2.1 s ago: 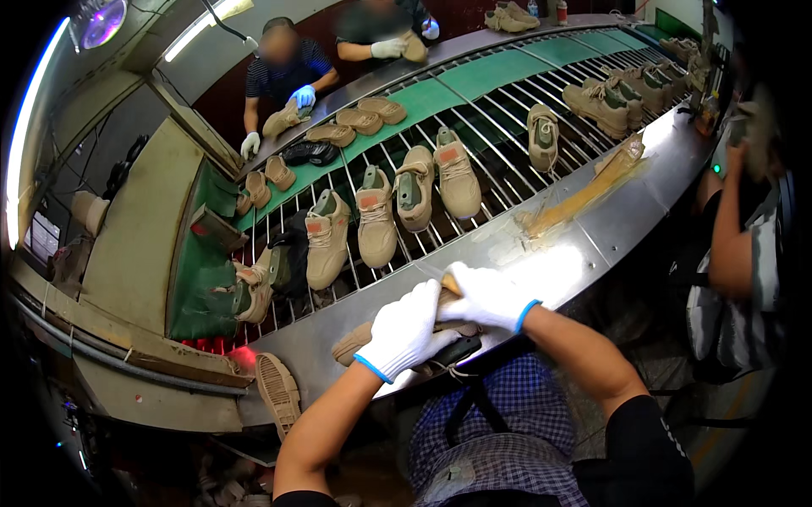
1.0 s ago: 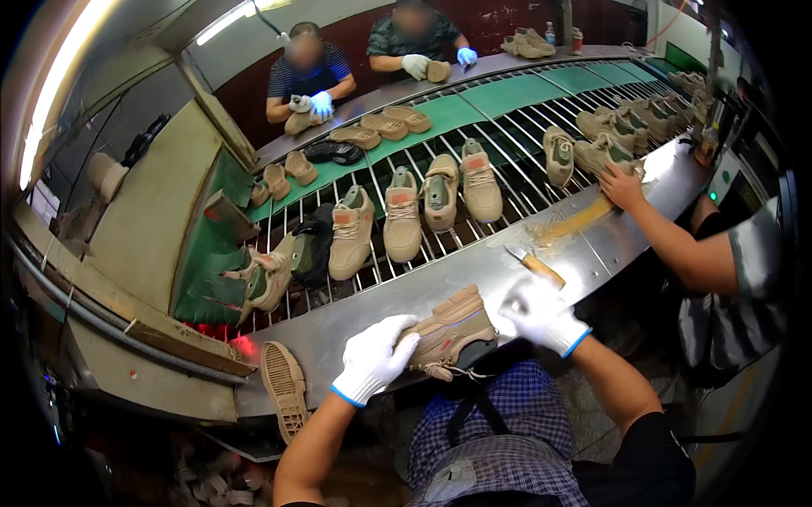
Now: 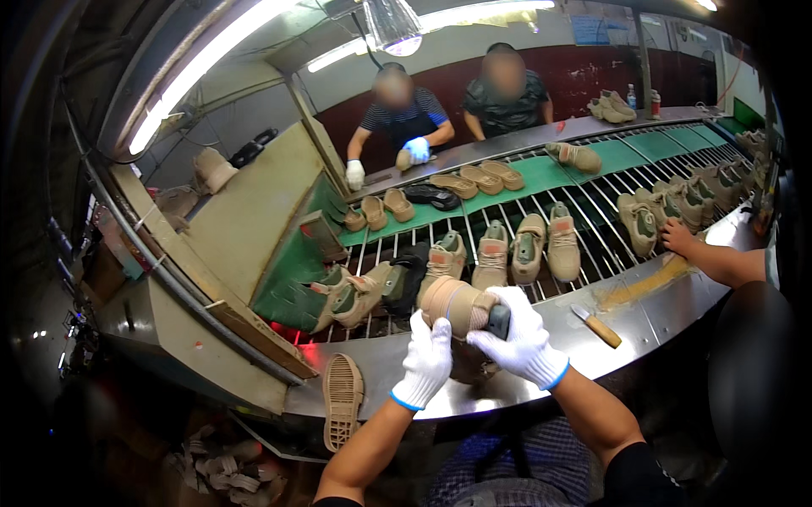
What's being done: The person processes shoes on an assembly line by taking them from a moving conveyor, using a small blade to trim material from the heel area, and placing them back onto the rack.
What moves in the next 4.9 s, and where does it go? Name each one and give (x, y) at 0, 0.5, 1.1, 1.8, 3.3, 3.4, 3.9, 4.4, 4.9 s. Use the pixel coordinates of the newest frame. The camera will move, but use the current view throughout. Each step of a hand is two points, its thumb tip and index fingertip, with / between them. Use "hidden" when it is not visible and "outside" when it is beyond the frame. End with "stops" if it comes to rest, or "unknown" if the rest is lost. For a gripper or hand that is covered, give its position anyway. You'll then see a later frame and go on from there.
beige lace-up sneaker: (462, 317) (469, 369) (470, 381) (596, 234) stops
beige sneaker upper on a last: (637, 224) (637, 224) (637, 224) (636, 221) (499, 434) (525, 440) (520, 432) (526, 449) (504, 459)
tan rubber sole: (341, 401) (341, 401) (341, 401) (341, 401) (341, 401) (341, 401) (335, 419) (448, 428) (471, 425)
left hand: (441, 321)/(424, 306) (438, 401)/(424, 379) (470, 362)/(459, 354) (434, 388)/(432, 375) (474, 431)/(473, 405) (420, 383)/(410, 356) (344, 377)/(331, 371) (451, 403)/(458, 386) (485, 456)/(489, 405)
right hand: (470, 339)/(490, 293) (461, 420)/(454, 401) (504, 360)/(484, 327) (628, 252)/(637, 238) (527, 419)/(509, 417) (546, 414)/(510, 429) (549, 408)/(501, 427) (551, 422)/(506, 439) (531, 444)/(501, 451)

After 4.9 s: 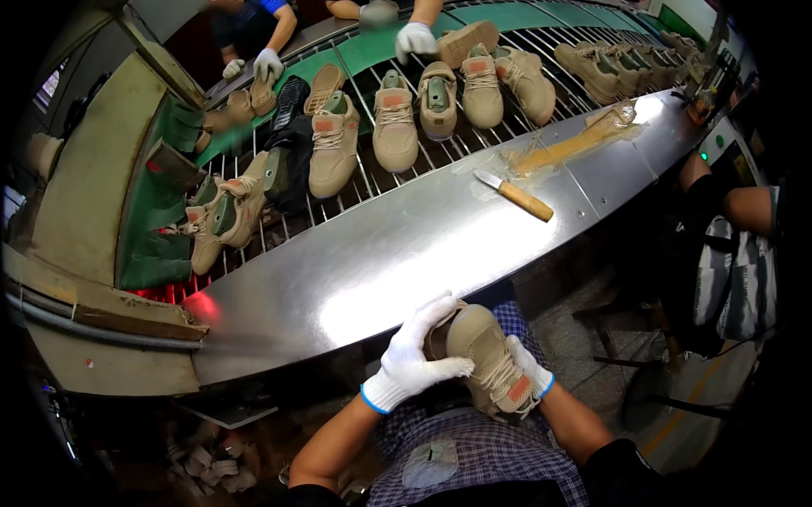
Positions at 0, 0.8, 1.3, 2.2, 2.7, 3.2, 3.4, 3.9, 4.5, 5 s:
beige sneaker upper on a last: (490, 361) (464, 369) (501, 362) (523, 371) (525, 376) (515, 386) (512, 390) (429, 368) (393, 400) (377, 395)
tan rubber sole: (439, 335) (430, 337) (463, 324) (507, 329) (511, 332) (508, 344) (506, 352) (395, 296) (399, 327) (432, 365)
left hand: (470, 368)/(450, 300) (452, 369)/(434, 311) (477, 361)/(474, 295) (493, 360)/(510, 302) (496, 354)/(520, 298) (495, 369)/(516, 307) (490, 381)/(509, 315) (427, 354)/(382, 269) (389, 366)/(385, 310) (384, 358)/(378, 309)
right hand: (506, 332)/(474, 348) (482, 346)/(459, 359) (517, 330)/(477, 343) (549, 342)/(504, 339) (539, 372)/(516, 365) (539, 374)/(513, 368) (538, 378)/(509, 371) (469, 366)/(466, 342) (433, 350)/(418, 319) (404, 345)/(411, 317)

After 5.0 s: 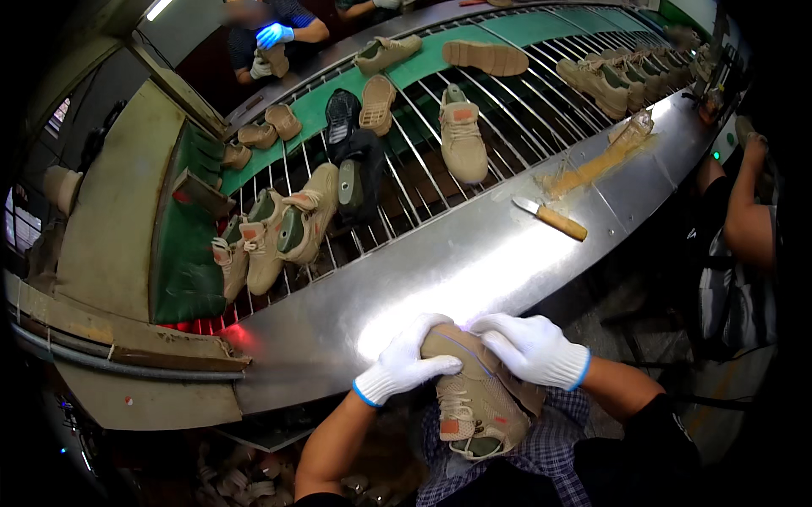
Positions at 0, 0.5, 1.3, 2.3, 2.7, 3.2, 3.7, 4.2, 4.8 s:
beige sneaker upper on a last: (477, 395) (472, 405) (461, 412) (458, 402) (457, 385) (463, 402) (475, 388) (474, 400) (472, 371)
tan rubber sole: (501, 368) (486, 362) (481, 369) (472, 346) (485, 368) (519, 384) (516, 424) (485, 429) (493, 421)
left hand: (458, 365)/(449, 321) (465, 328)/(457, 336) (461, 318)/(454, 334) (408, 358)/(426, 339) (450, 393)/(434, 353) (461, 413)/(445, 372) (459, 339)/(467, 351) (484, 389)/(485, 364) (463, 423)/(439, 372)
right hand: (481, 352)/(481, 326) (502, 382)/(487, 342) (494, 397)/(468, 356) (473, 429)/(476, 335) (505, 357)/(480, 350) (537, 368)/(519, 352) (531, 450)/(526, 430) (490, 449)/(482, 416) (498, 439)/(495, 400)

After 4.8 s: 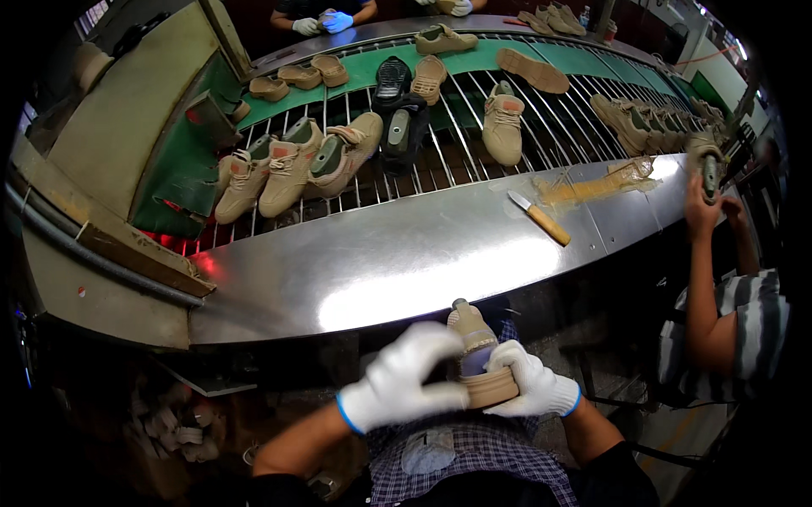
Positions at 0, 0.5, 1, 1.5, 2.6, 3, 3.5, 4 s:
beige sneaker upper on a last: (472, 336) (465, 335) (471, 338) (476, 352) (366, 214) (346, 227) (347, 234) (401, 292)
tan rubber sole: (488, 388) (483, 377) (485, 371) (490, 379) (403, 204) (375, 200) (374, 191) (409, 258)
left hand: (461, 384)/(447, 327) (482, 393)/(457, 365) (486, 392)/(457, 357) (445, 386)/(433, 311) (367, 210)/(320, 172) (341, 214)/(295, 190) (366, 279)/(290, 230) (430, 333)/(426, 303)
right hand: (485, 411)/(492, 368) (481, 402)/(493, 350) (493, 401)/(494, 342) (474, 404)/(468, 344) (381, 143)/(371, 121) (392, 238)/(394, 205) (374, 236)/(394, 170) (467, 279)/(458, 250)

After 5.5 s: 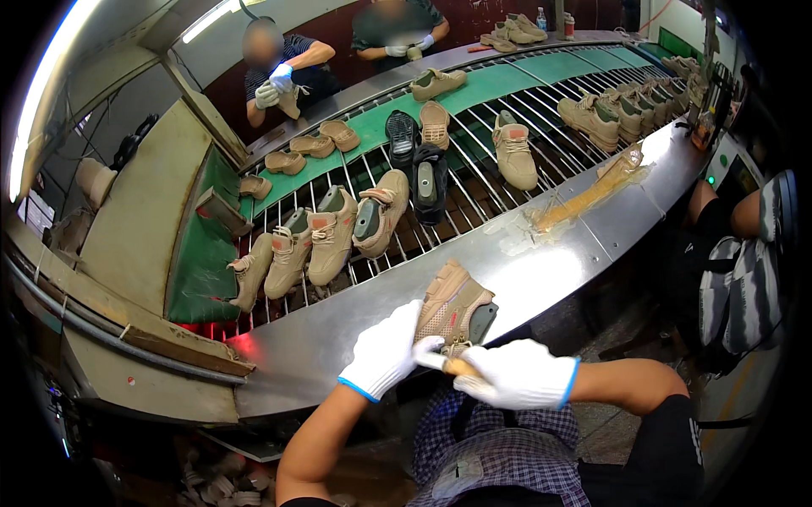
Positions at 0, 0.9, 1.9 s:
beige sneaker upper on a last: (454, 317) (430, 324) (405, 376)
tan rubber sole: (438, 292) (398, 317) (416, 346)
small wooden-handled knife: (453, 366) (477, 271) (534, 222)
left hand: (441, 343)/(415, 301) (479, 329)/(460, 282) (336, 312)/(355, 314)
right hand: (462, 380)/(478, 360) (470, 302)/(473, 266) (438, 364)/(421, 346)

